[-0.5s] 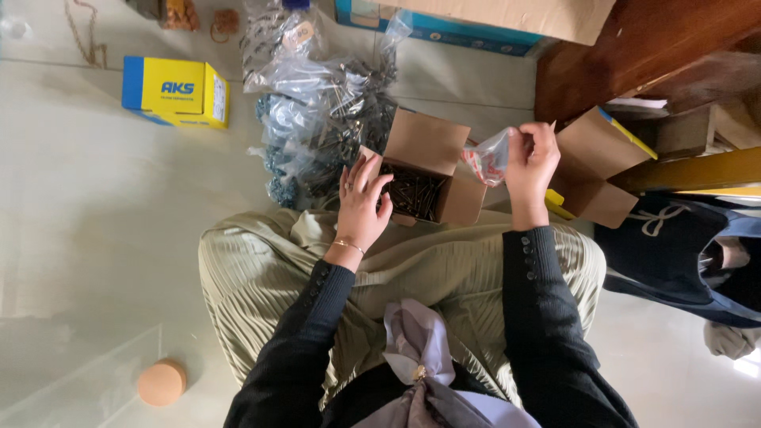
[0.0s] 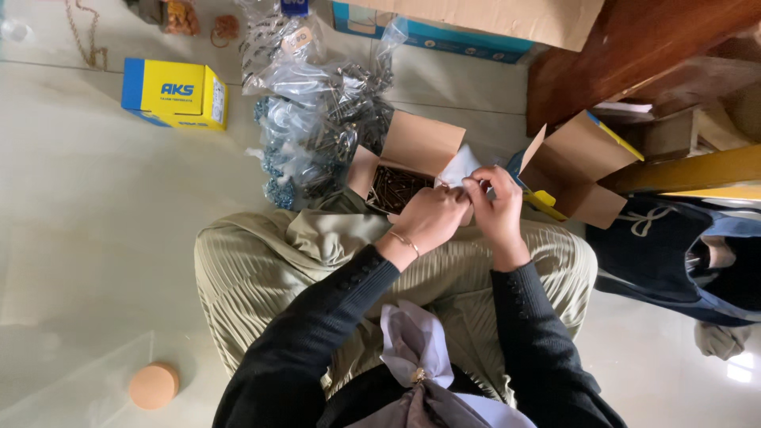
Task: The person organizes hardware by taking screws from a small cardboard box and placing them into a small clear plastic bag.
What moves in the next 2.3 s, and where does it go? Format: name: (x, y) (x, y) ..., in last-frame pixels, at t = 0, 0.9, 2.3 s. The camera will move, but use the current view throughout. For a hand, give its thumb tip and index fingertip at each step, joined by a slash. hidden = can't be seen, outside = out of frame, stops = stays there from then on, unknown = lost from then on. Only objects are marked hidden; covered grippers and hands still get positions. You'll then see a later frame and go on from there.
pack of clear plastic bags with red print: (461, 169) (468, 164) (481, 167)
left hand: (457, 211)/(463, 204) (441, 190)/(442, 193) (391, 181)/(387, 183)
right hand: (467, 178)/(474, 180) (455, 180)/(463, 180) (349, 287)/(340, 270)

